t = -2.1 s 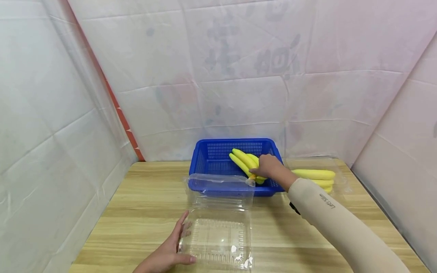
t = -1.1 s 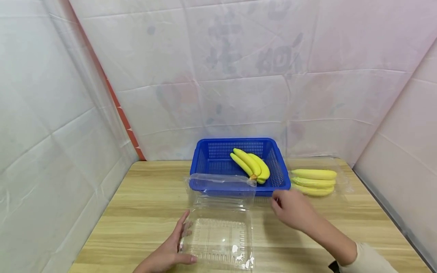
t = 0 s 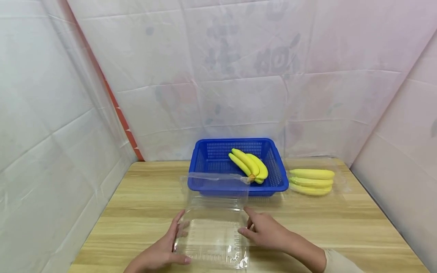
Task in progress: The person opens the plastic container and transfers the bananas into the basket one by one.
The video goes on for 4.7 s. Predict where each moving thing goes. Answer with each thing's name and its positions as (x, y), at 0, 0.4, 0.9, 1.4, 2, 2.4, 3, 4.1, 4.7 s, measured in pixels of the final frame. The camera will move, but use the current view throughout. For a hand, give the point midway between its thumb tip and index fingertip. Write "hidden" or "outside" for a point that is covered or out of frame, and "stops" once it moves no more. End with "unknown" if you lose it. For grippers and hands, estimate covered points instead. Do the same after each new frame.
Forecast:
clear plastic clamshell container: (214, 224) (201, 223) (181, 221) (163, 220) (160, 212) (158, 212) (159, 209) (165, 204) (166, 198)
left hand: (190, 234) (176, 233) (154, 229) (139, 224) (135, 222) (134, 220) (133, 220) (140, 216) (142, 210)
right hand: (244, 222) (231, 222) (209, 215) (195, 202) (189, 194) (187, 191) (187, 186) (189, 206) (189, 204)

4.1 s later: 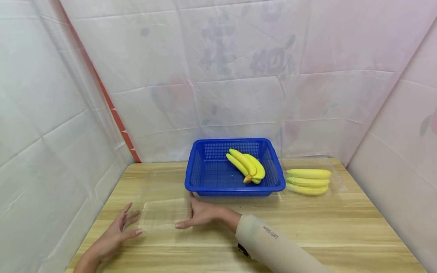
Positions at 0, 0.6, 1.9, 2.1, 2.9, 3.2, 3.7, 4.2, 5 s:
clear plastic clamshell container: (163, 206) (163, 200) (156, 194) stops
clear plastic clamshell container: (312, 177) (312, 177) (312, 177) (312, 177) (312, 177) (311, 177) (313, 180) (316, 194) (311, 216)
bunch of three yellow bananas: (309, 181) (309, 181) (309, 181) (309, 181) (309, 181) (308, 181) (309, 184) (314, 199) (310, 222)
left hand: (137, 218) (139, 212) (189, 223) (211, 224) (231, 221) (236, 219) (245, 221) (268, 222) (292, 218)
right hand: (186, 207) (187, 205) (260, 222) (280, 217) (332, 177) (336, 168) (340, 170) (346, 185) (343, 205)

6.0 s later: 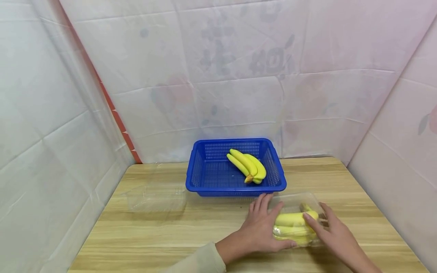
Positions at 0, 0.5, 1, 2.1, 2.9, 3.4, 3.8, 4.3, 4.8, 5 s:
right hand: (321, 210) (318, 213) (320, 216) (319, 225) stops

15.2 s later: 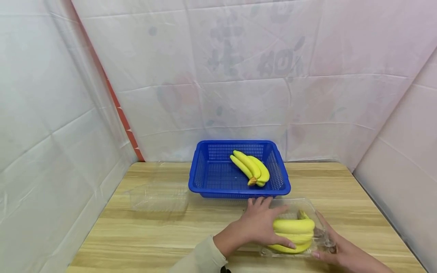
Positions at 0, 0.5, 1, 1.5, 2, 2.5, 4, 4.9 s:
bunch of three yellow bananas: (288, 235) (287, 237) (286, 238) (286, 239) (286, 244) (288, 248) (288, 250) (290, 251)
left hand: (300, 227) (298, 219) (300, 212) (299, 208) (292, 191) (282, 184) (284, 188) (301, 251)
right hand: (321, 231) (321, 232) (324, 235) (323, 236) (323, 238) (325, 243) (325, 246) (326, 246)

